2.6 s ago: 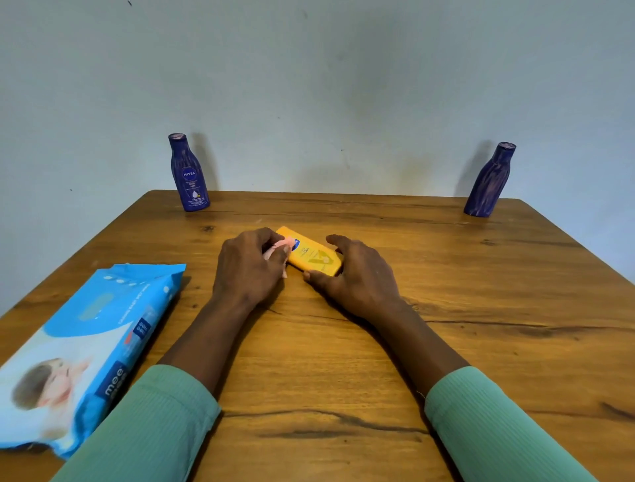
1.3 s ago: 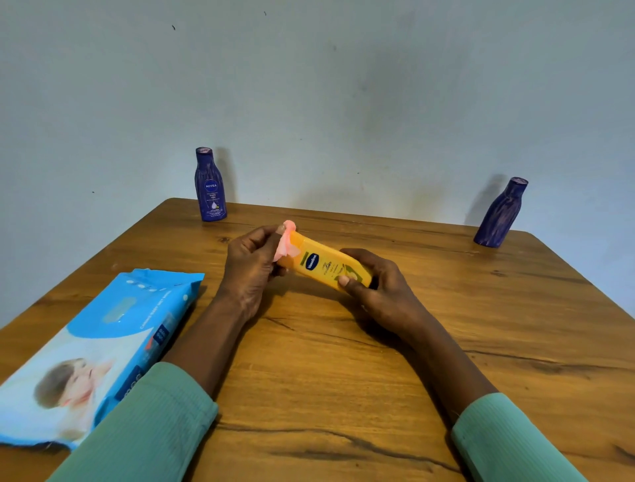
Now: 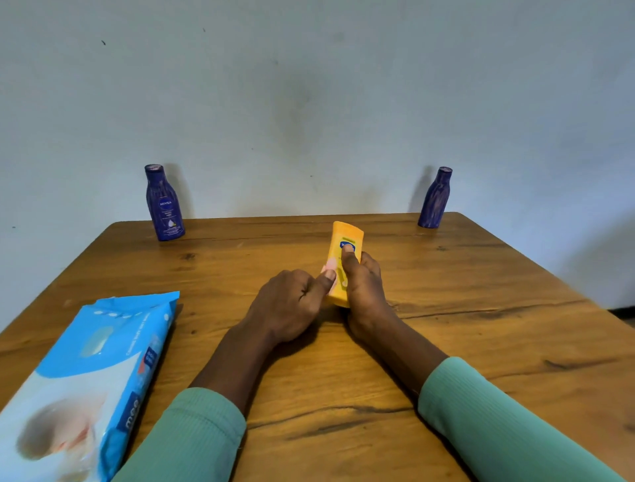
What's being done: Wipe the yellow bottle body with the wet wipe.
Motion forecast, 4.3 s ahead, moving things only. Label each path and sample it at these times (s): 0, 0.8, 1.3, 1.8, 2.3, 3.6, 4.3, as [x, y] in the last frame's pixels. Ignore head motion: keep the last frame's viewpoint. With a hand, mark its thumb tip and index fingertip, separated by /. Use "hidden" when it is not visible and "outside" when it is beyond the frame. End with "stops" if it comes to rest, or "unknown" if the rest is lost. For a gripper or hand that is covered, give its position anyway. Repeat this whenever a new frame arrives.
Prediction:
yellow Vaseline lotion bottle: [343, 263] [386, 262] [374, 263] [375, 253] [361, 262] [348, 281] [369, 260]
pink wet wipe: [329, 266] [349, 275] [350, 277] [345, 269] [339, 260] [328, 252] [349, 270]
left hand: [333, 271]/[312, 312] [367, 277]/[346, 318] [342, 249]/[341, 295] [361, 253]/[358, 301] [334, 243]/[335, 291] [322, 237]/[312, 271] [344, 246]/[348, 281]
right hand: [344, 248]/[336, 250] [372, 250]/[374, 252] [357, 251]/[375, 252] [358, 246]/[382, 250] [349, 249]/[354, 238] [342, 253]/[321, 262] [364, 244]/[349, 249]

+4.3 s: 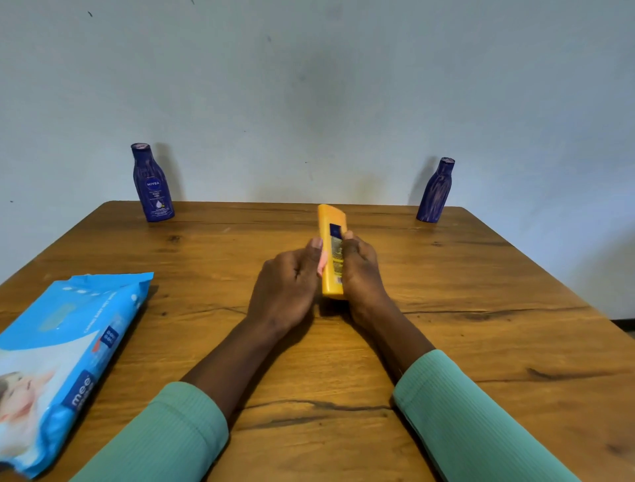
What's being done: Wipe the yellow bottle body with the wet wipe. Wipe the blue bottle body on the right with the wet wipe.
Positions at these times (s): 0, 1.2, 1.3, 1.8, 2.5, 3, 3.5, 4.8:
yellow Vaseline lotion bottle: [333, 251] [342, 201] [334, 193] [309, 190] stops
pink wet wipe: [322, 261] [290, 239] [292, 245] [291, 247] [297, 250] [315, 251] [308, 248] [338, 256]
dark blue lotion bottle: [436, 192] [436, 192] [436, 192] [436, 192] [436, 192] [436, 192] [433, 200] [343, 235]
left hand: [316, 236]/[323, 272] [299, 237]/[286, 267] [300, 241]/[287, 269] [300, 241]/[283, 266] [304, 248]/[288, 257] [311, 255]/[309, 238] [307, 253]/[303, 227] [331, 259]/[327, 247]
right hand: [344, 235]/[330, 240] [325, 191]/[339, 192] [324, 187]/[332, 182] [312, 192]/[317, 177] [315, 203]/[322, 188] [406, 209]/[453, 202] [412, 205]/[430, 208] [337, 233]/[329, 234]

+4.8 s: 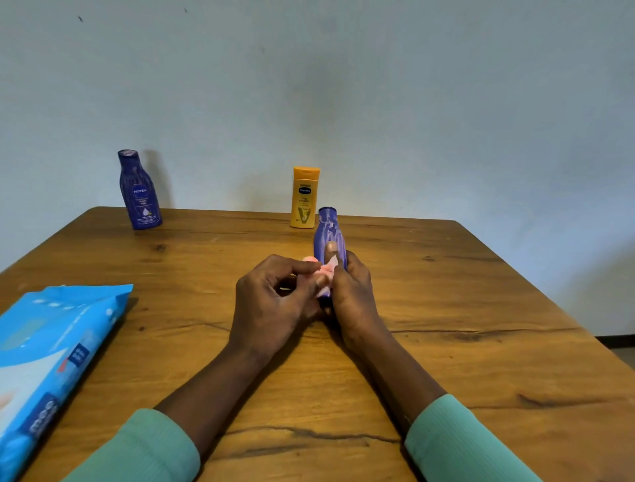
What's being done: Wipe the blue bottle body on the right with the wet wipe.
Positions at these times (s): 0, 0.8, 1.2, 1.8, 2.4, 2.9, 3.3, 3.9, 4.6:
pink wet wipe: [323, 271] [289, 251] [295, 268] [286, 279] [283, 289] [300, 283] [281, 263] [280, 251] [309, 253]
dark blue lotion bottle: [329, 248] [308, 273] [288, 274] [286, 292] [290, 294] [298, 280] [297, 278] [298, 277] [309, 262]
left hand: [316, 275]/[312, 261] [287, 252]/[278, 248] [294, 273]/[288, 265] [289, 276]/[293, 259] [293, 281]/[296, 266] [294, 293]/[297, 274] [272, 270]/[273, 251] [273, 253]/[269, 237] [294, 266]/[297, 244]
right hand: [323, 247]/[316, 247] [297, 268]/[293, 260] [275, 300]/[287, 267] [273, 312]/[279, 278] [276, 308]/[285, 288] [283, 302]/[300, 281] [280, 302]/[294, 281] [320, 253]/[288, 280] [320, 250]/[294, 261]

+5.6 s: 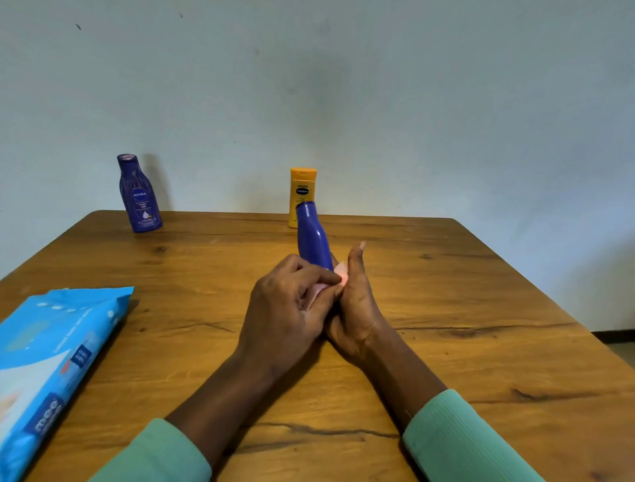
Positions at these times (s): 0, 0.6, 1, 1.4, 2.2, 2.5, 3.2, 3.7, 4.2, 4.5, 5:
pink wet wipe: [335, 277] [310, 268] [255, 242] [281, 253] [249, 261] [297, 266] [297, 278] [274, 268] [299, 269] [304, 271] [232, 260]
dark blue lotion bottle: [316, 248] [296, 256] [284, 270] [296, 273] [276, 285] [295, 281] [301, 282] [287, 282] [295, 280] [294, 285] [262, 284]
left hand: [333, 283]/[333, 268] [307, 274]/[306, 257] [255, 239]/[250, 229] [271, 250]/[266, 240] [239, 255]/[238, 241] [295, 270]/[299, 254] [296, 282]/[298, 261] [264, 268]/[263, 252] [282, 268]/[287, 248] [292, 271]/[299, 254] [227, 254]/[222, 249]
right hand: [351, 242]/[304, 255] [313, 254]/[284, 260] [269, 294]/[296, 252] [290, 300]/[302, 254] [285, 310]/[289, 259] [288, 296]/[297, 258] [297, 311]/[301, 261] [292, 295]/[288, 262] [294, 305]/[289, 259] [286, 308]/[285, 266] [290, 307]/[277, 266]

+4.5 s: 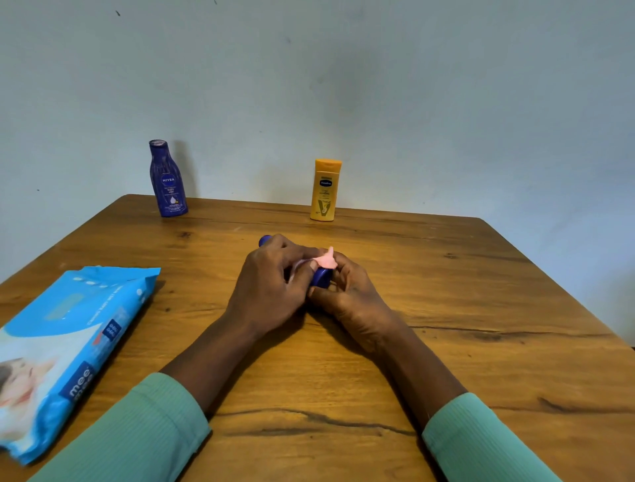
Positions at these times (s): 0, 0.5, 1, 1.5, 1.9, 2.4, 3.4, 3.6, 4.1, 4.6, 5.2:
pink wet wipe: [324, 260] [253, 245] [312, 265] [309, 254] [308, 237] [322, 267] [300, 244] [290, 265] stops
dark blue lotion bottle: [314, 273] [282, 271] [307, 264] [308, 273] [320, 268] [313, 252] [317, 266] [325, 268] [328, 265] [329, 264] [334, 264]
left hand: [313, 259]/[320, 242] [248, 239]/[243, 234] [305, 262]/[308, 248] [306, 262]/[306, 247] [295, 241]/[291, 222] [325, 271]/[329, 255] [301, 227]/[308, 231] [301, 246]/[315, 236] [305, 242]/[319, 234] [310, 233]/[316, 231] [312, 236]/[320, 234]
right hand: [305, 296]/[305, 254] [309, 295]/[297, 253] [308, 284]/[318, 247] [324, 258]/[306, 250] [334, 246]/[313, 246] [296, 296]/[313, 239] [311, 288]/[315, 246] [314, 288]/[317, 254] [314, 289]/[313, 257] stops

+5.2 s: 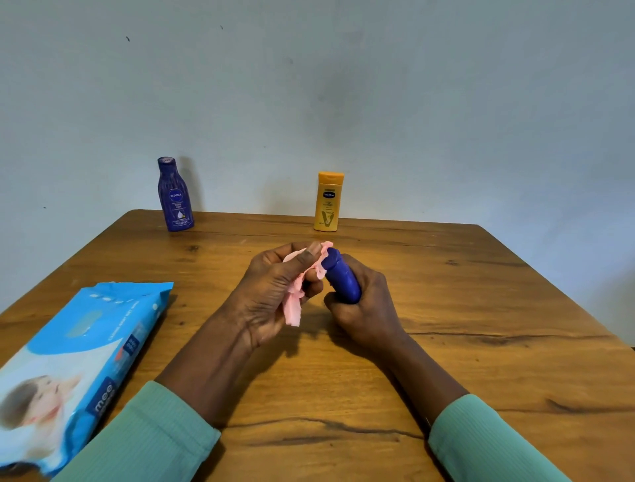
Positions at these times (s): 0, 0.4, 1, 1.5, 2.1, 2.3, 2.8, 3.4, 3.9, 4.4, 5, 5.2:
pink wet wipe: [302, 277] [300, 278] [306, 275] [303, 263] [298, 268] [294, 270] [297, 280] [298, 284] [300, 262] [346, 298] [364, 319] [378, 308]
dark blue lotion bottle: [340, 276] [336, 276] [339, 270] [332, 268] [324, 275] [329, 271] [339, 324] [332, 297] [323, 298] [336, 281] [373, 290] [374, 283]
left hand: [320, 251]/[327, 249] [322, 251]/[322, 250] [323, 254]/[324, 243] [316, 245]/[317, 236] [317, 248]/[310, 249] [312, 249]/[313, 243] [313, 254]/[327, 258] [322, 266]/[317, 246] [324, 252]/[308, 249] [343, 298]/[348, 278] [360, 307]/[360, 287] [375, 299]/[375, 282]
right hand: [324, 302]/[320, 274] [317, 301]/[312, 272] [312, 299]/[311, 286] [304, 297]/[308, 282] [315, 294]/[322, 275] [311, 299]/[317, 282] [309, 305]/[293, 329] [331, 255]/[297, 284] [331, 260]/[311, 269] [356, 249]/[329, 263] [375, 257]/[356, 275] [374, 260]/[358, 282]

